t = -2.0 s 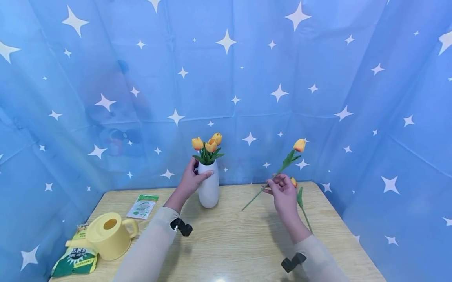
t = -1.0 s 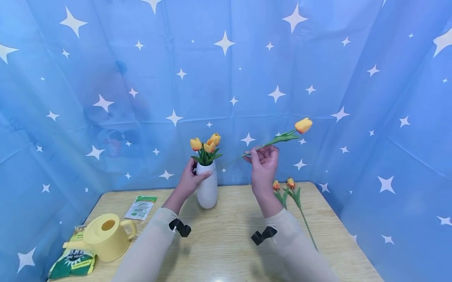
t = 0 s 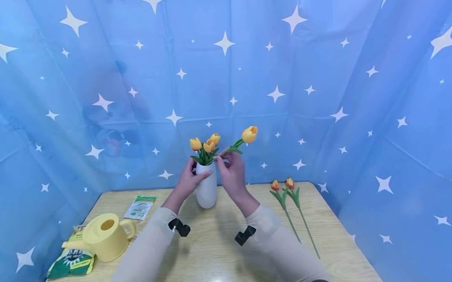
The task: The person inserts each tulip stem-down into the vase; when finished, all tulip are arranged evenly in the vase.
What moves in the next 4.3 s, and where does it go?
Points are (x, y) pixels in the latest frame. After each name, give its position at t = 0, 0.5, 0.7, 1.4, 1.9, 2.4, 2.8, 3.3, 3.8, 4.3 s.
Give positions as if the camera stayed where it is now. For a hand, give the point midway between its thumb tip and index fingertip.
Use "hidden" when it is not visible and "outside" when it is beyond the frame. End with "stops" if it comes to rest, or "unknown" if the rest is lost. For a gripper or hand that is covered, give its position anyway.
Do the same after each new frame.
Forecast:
yellow-orange tulip: (232, 148) (214, 151) (213, 150) (205, 154) (201, 155) stops
right hand: (223, 155) (212, 160) (210, 161) (209, 162) (208, 164) (208, 163) (208, 163) (218, 168) (249, 183) (285, 199)

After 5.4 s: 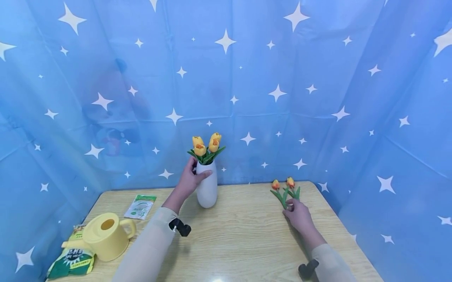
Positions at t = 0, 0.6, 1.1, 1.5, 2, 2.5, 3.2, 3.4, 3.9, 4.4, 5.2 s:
yellow-orange tulip: (286, 210) (286, 210) (284, 206) (282, 198) (280, 193) (276, 183) (272, 168) (272, 165) (279, 156) (275, 150) (253, 148)
right hand: (291, 208) (291, 208) (287, 201) (287, 196) (284, 189) (277, 183) (269, 168) (267, 164) (269, 156) (261, 148) (243, 150)

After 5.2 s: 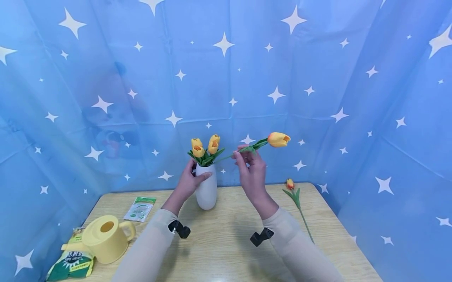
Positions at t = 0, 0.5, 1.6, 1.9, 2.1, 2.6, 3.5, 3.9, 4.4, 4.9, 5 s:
yellow-orange tulip: (249, 149) (234, 148) (211, 152) (204, 154) (205, 154) (207, 154) (212, 157) stops
right hand: (241, 151) (230, 152) (215, 158) (210, 163) (210, 164) (211, 160) (216, 163) (214, 163) (216, 163) (229, 167) (237, 170)

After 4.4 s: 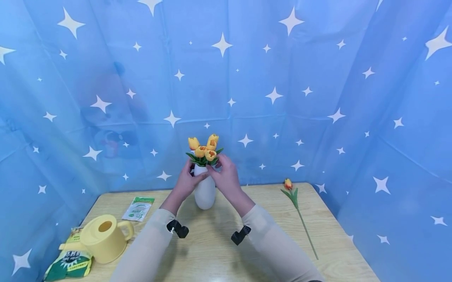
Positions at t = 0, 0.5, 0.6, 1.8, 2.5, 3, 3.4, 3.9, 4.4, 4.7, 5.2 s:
yellow-orange tulip: (298, 211) (298, 211) (298, 211) (298, 211) (299, 211) (297, 211) (295, 204) (290, 198) (284, 198) (285, 197) (286, 187)
right hand: (214, 163) (227, 167) (235, 170) (301, 202) (305, 212) (303, 213) (301, 204) (295, 195) (290, 195) (290, 196) (288, 191)

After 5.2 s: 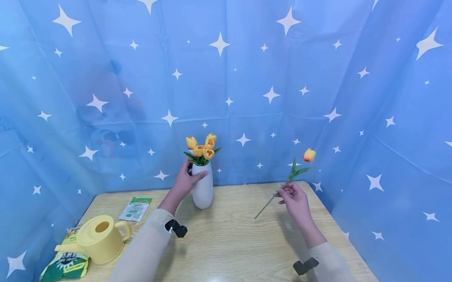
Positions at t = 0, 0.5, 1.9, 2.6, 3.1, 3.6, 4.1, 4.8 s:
yellow-orange tulip: (284, 186) (276, 176) (257, 141) (242, 135) (225, 144) (224, 146) (223, 146) (217, 148)
right hand: (286, 189) (275, 179) (250, 144) (237, 141) (220, 153) (219, 155) (225, 151) (215, 159)

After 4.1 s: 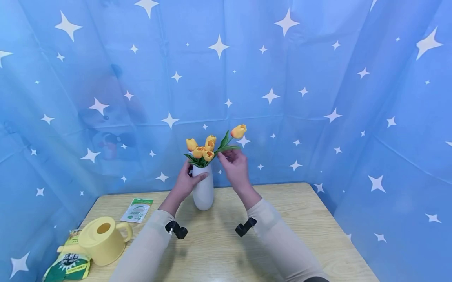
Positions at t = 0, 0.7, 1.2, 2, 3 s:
right hand: (224, 152) (215, 160) (213, 162) (215, 159) (213, 163)

